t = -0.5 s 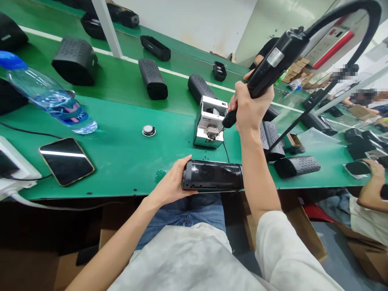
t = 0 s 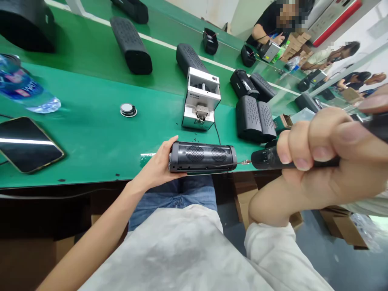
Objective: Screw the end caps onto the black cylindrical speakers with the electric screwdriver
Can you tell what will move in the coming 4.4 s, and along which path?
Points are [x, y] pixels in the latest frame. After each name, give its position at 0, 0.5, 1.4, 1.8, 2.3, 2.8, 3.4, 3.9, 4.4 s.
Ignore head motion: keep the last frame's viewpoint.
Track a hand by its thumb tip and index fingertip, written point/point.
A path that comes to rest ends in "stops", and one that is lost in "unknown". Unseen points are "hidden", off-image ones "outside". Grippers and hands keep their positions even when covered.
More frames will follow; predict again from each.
black electric screwdriver: hidden hidden [301, 137] [312, 16] [268, 6] [241, 27] [287, 51] [353, 185] [341, 185]

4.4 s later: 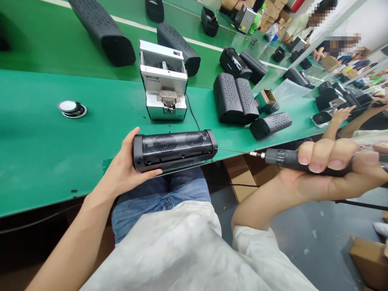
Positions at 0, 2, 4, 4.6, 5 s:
black electric screwdriver: [324, 160] [296, 145] [226, 142] [326, 149] outside
black cylindrical speaker: [175, 150] [61, 146] [91, 22] stops
black cylindrical speaker: [103, 31] [103, 31] outside [179, 142] [180, 148]
left hand: [163, 168]/[138, 128] [17, 174]/outside [60, 26]/outside [153, 164]/[166, 136] [158, 167]/[127, 121]
right hand: [354, 148]/outside [323, 139]/[291, 134] [234, 129]/[223, 128] [359, 140]/[341, 119] unknown

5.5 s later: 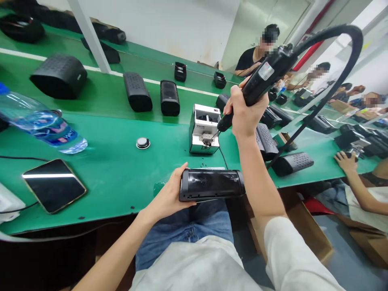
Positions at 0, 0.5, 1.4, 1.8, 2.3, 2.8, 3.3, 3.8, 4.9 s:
black electric screwdriver: [258, 85] [253, 77] [226, 94] [205, 104] [210, 109] [276, 75] [251, 74] [237, 82] [250, 113]
left hand: [193, 200]/[187, 163] [194, 202]/[186, 162] [197, 202]/[189, 164] [198, 206]/[190, 165] [198, 206]/[189, 167] [195, 200]/[189, 166] stops
right hand: [236, 84]/[238, 87] [228, 73]/[237, 81] [206, 81]/[209, 74] [172, 116]/[184, 112] [178, 124]/[188, 122] [242, 63]/[251, 77] [228, 68]/[236, 82] [217, 79]/[227, 80] [243, 104]/[252, 94]

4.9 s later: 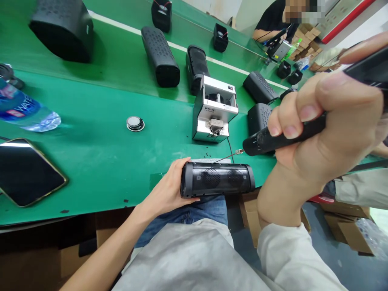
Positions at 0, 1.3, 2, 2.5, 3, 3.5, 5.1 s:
black electric screwdriver: [327, 109] [374, 41] [323, 50] outside [378, 111] hidden [348, 115]
right hand: [318, 87]/[351, 66] [326, 16]/[329, 42] [285, 32]/[294, 52] [348, 89]/[383, 81] [337, 99]/[375, 91] unknown

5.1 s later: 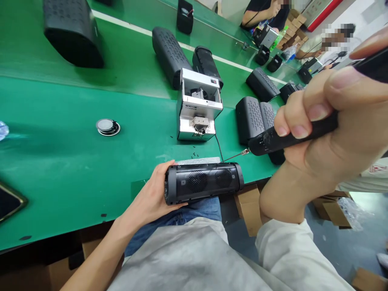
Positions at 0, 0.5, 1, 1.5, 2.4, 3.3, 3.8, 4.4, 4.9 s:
black electric screwdriver: [330, 113] [290, 132] [300, 130] [348, 24] [381, 98] [345, 126] [331, 118] [316, 7] [289, 25]
right hand: [327, 80]/[362, 61] [255, 129]/[283, 120] [256, 129]/[272, 126] outside/[299, 23] [351, 70]/outside [285, 128]/[300, 128] [284, 122]/[298, 118] outside/[263, 25] [267, 18]/[254, 36]

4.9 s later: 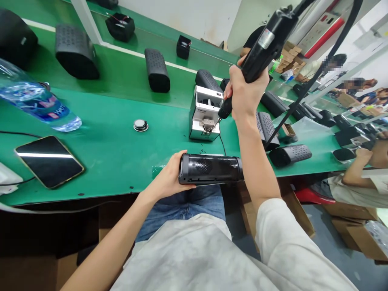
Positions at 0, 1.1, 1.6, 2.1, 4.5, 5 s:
black electric screwdriver: [258, 58] [223, 167] [219, 144] [298, 121] hidden [277, 162]
right hand: [241, 57]/[242, 64] [198, 153]/[211, 144] [170, 160]/[182, 155] [258, 90]/[295, 72] unknown

